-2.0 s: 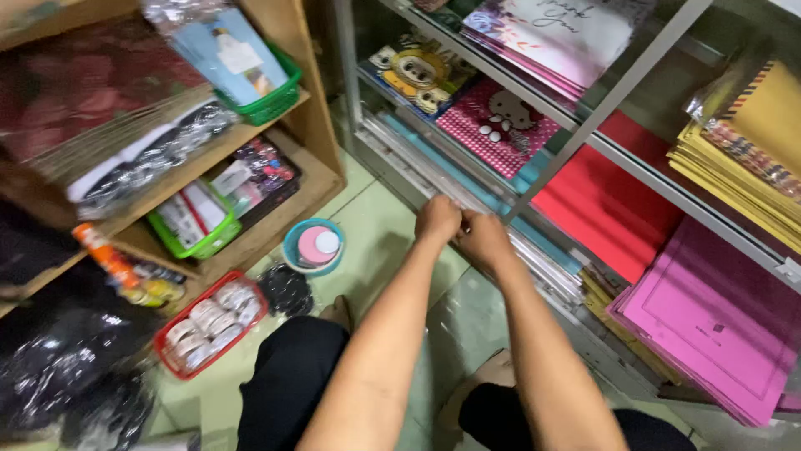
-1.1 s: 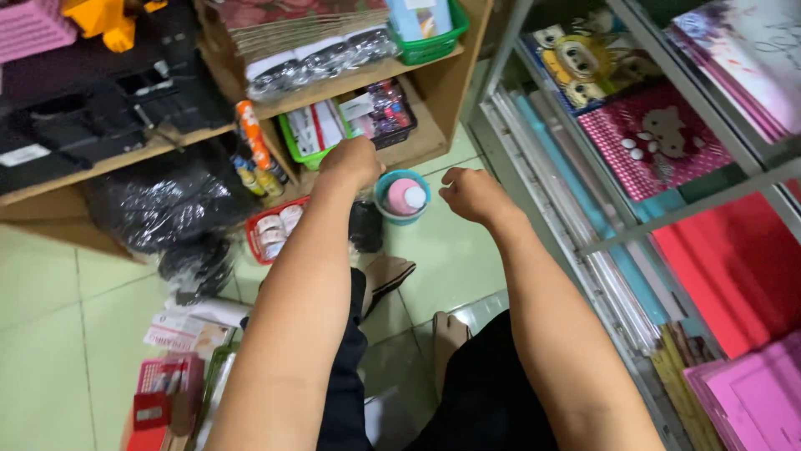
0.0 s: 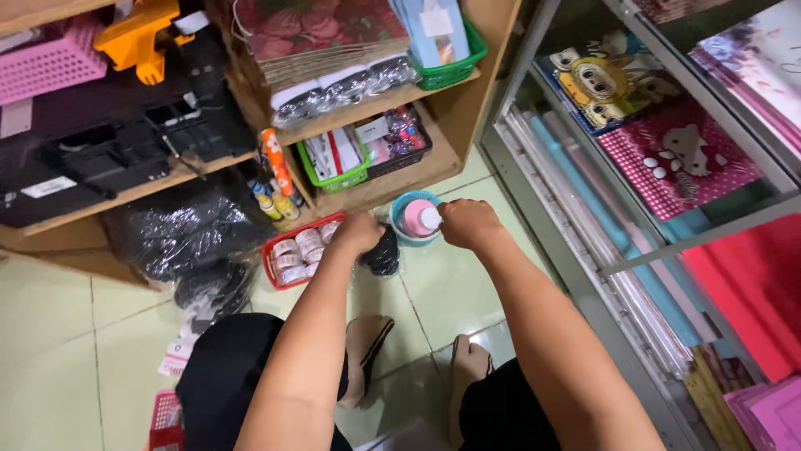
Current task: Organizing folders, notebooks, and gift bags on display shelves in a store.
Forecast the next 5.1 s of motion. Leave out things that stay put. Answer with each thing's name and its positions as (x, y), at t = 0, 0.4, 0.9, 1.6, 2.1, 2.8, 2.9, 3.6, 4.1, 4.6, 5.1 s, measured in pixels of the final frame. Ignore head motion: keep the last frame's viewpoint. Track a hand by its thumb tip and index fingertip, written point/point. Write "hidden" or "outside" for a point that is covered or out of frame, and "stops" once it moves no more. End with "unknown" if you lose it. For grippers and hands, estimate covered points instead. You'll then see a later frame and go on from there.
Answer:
stack of white and pink floral Thank You gift bags: (770, 60) (770, 60) (770, 60) (770, 60) (770, 60) (770, 60) (770, 60) (764, 63) (710, 63) (697, 57) (618, 136)
left hand: (384, 234)/(373, 233) (475, 180)/(470, 170) (482, 192)/(477, 181) (470, 197)/(464, 191) (486, 165)/(480, 159) (670, 99)/(649, 88) (668, 87)/(646, 73) (669, 59)/(643, 56) (631, 75)/(631, 78) (600, 45)/(606, 49) (522, 150)/(540, 133)
right hand: (445, 227)/(447, 219) (477, 205)/(483, 197) (494, 204)/(498, 197) (493, 207)/(498, 196) (536, 210)/(542, 196) (724, 157)/(747, 148) (770, 160)/outside (772, 141)/(788, 136) (792, 151)/outside (726, 155)/(675, 175) (642, 179)/(676, 158)

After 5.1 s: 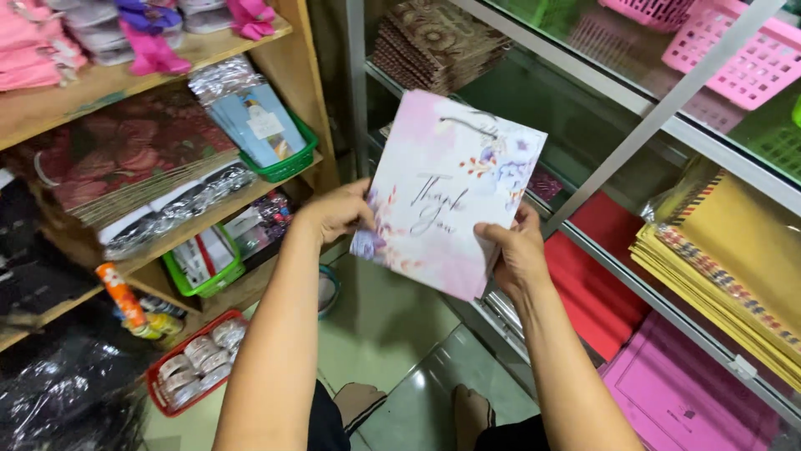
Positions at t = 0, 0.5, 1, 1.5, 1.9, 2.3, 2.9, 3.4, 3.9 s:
stack of white and pink floral Thank You gift bags: (448, 194) (417, 184) (419, 172) (405, 186) (411, 221) (432, 198) (437, 187) (466, 164) (449, 176)
left hand: (377, 218)/(392, 196) (383, 180)/(373, 163) (293, 156)/(330, 145) (281, 154)/(315, 152) (327, 148)/(344, 171) (394, 201)/(396, 195) (376, 190)/(383, 198) (385, 191)/(392, 193) (361, 166)/(402, 184)
right hand: (479, 227)/(503, 199) (499, 226)/(493, 206) (461, 237)/(473, 222) (474, 238)/(486, 205) (445, 256)/(456, 216) (457, 230)/(469, 202) (469, 211)/(473, 190) (494, 194)/(498, 174) (482, 205)/(485, 182)

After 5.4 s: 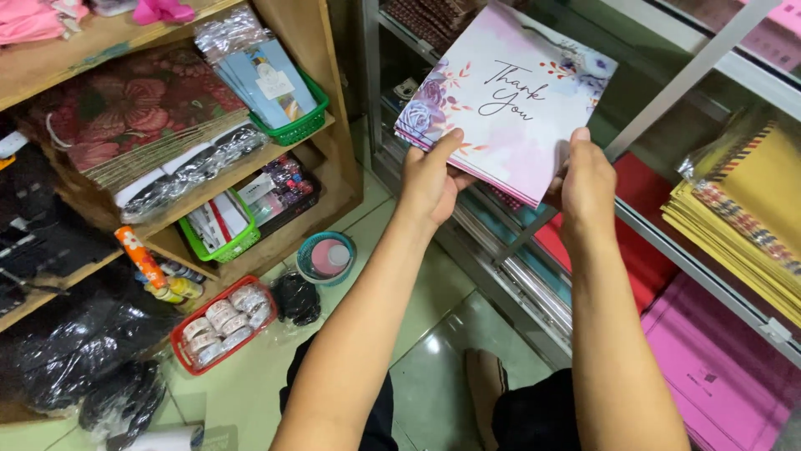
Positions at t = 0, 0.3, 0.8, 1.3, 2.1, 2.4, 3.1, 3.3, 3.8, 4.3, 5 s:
stack of white and pink floral Thank You gift bags: (507, 103) (543, 74) (555, 66) (621, 95) (621, 100) (624, 102) (627, 103) (632, 102) (638, 122) stops
stack of brown batik-patterned gift bags: (432, 18) (432, 18) (432, 18) (432, 18) (432, 18) (432, 18) (432, 18) (432, 18) (432, 18) (432, 18) outside
left hand: (458, 134)/(458, 123) (500, 110)/(499, 98) (529, 96)/(522, 88) (586, 114)/(559, 102) (545, 125)/(545, 81) (545, 124)/(546, 81) (549, 124)/(551, 84) (551, 125)/(552, 85) (546, 111)/(536, 56) (423, 17)/(417, 23) outside
right hand: (584, 143)/(567, 162) (645, 160)/(639, 159) (647, 142)/(638, 137) (632, 170)/(660, 154) (621, 173)/(648, 161) (622, 174)/(654, 164) (625, 175)/(651, 171) (626, 177)/(650, 174) (605, 157)/(630, 160) (498, 11)/(486, 41) outside

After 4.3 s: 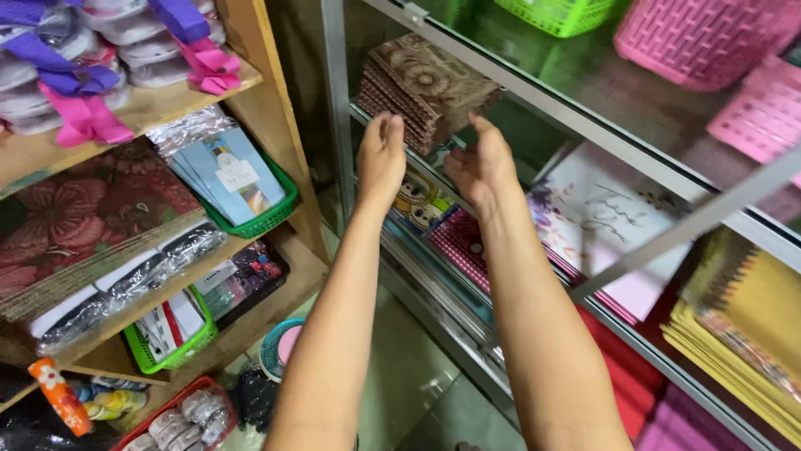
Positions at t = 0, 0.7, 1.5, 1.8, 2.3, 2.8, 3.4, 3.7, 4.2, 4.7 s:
stack of brown batik-patterned gift bags: (425, 90) (433, 79) (435, 114) (405, 212) (352, 267) (398, 260) (397, 263) (392, 263) (386, 258) (394, 285)
left hand: (395, 117)/(391, 117) (412, 82)/(380, 63) (311, 105)/(361, 130) (263, 211)/(353, 225) (295, 312)/(290, 269) (305, 318)/(284, 265) (240, 301)/(279, 247) (213, 307)/(290, 249) (284, 287)/(312, 243) (342, 283)/(333, 255)
right hand: (473, 110)/(462, 133) (442, 72)/(438, 86) (464, 132)/(456, 132) (455, 285)/(444, 245) (449, 346)/(435, 287) (457, 309)/(454, 287) (429, 329)/(459, 274) (414, 344)/(457, 294) (406, 336)/(443, 281) (415, 332)/(439, 257)

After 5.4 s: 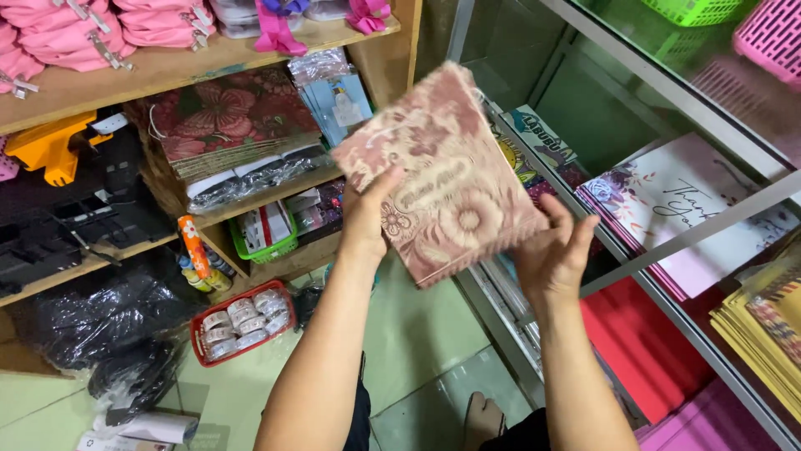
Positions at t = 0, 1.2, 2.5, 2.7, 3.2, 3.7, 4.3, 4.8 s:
stack of brown batik-patterned gift bags: (438, 178) (474, 199) (467, 230) (468, 229) (453, 199) (485, 171) (563, 108) (578, 97)
left hand: (402, 175)/(395, 151) (351, 175)/(388, 156) (436, 204)/(430, 169) (451, 207)/(443, 178) (420, 181)/(423, 171) (451, 201)/(446, 182) (523, 72)/(533, 89) (533, 90)/(515, 88)
right hand: (595, 216)/(542, 195) (514, 224)/(537, 195) (486, 237)/(500, 207) (490, 232)/(500, 208) (493, 232)/(499, 221) (518, 202)/(523, 206) (597, 134)/(622, 128) (553, 139)/(611, 118)

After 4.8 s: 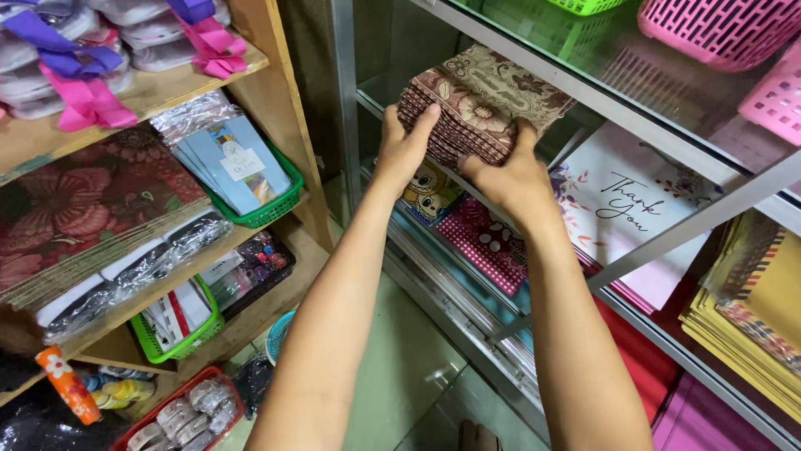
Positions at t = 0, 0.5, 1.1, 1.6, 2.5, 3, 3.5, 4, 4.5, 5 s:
stack of brown batik-patterned gift bags: (486, 106) (492, 113) (517, 113) (516, 116) (535, 125) (523, 126) (520, 124) (519, 122) (515, 111) (509, 109)
left hand: (434, 109)/(418, 105) (435, 167)/(418, 83) (456, 163)/(444, 88) (456, 156)/(446, 95) (474, 101)/(459, 91) (466, 162)/(455, 99) (460, 158)/(457, 97) (458, 154)/(447, 95) (457, 152)/(440, 113) (446, 146)/(434, 112)
right hand: (468, 162)/(528, 123) (468, 197)/(482, 101) (492, 186)/(503, 123) (495, 179)/(531, 120) (492, 173)/(562, 140) (514, 177)/(564, 143) (507, 179)/(562, 146) (503, 189)/(560, 142) (497, 185)/(536, 140) (495, 186)/(524, 140)

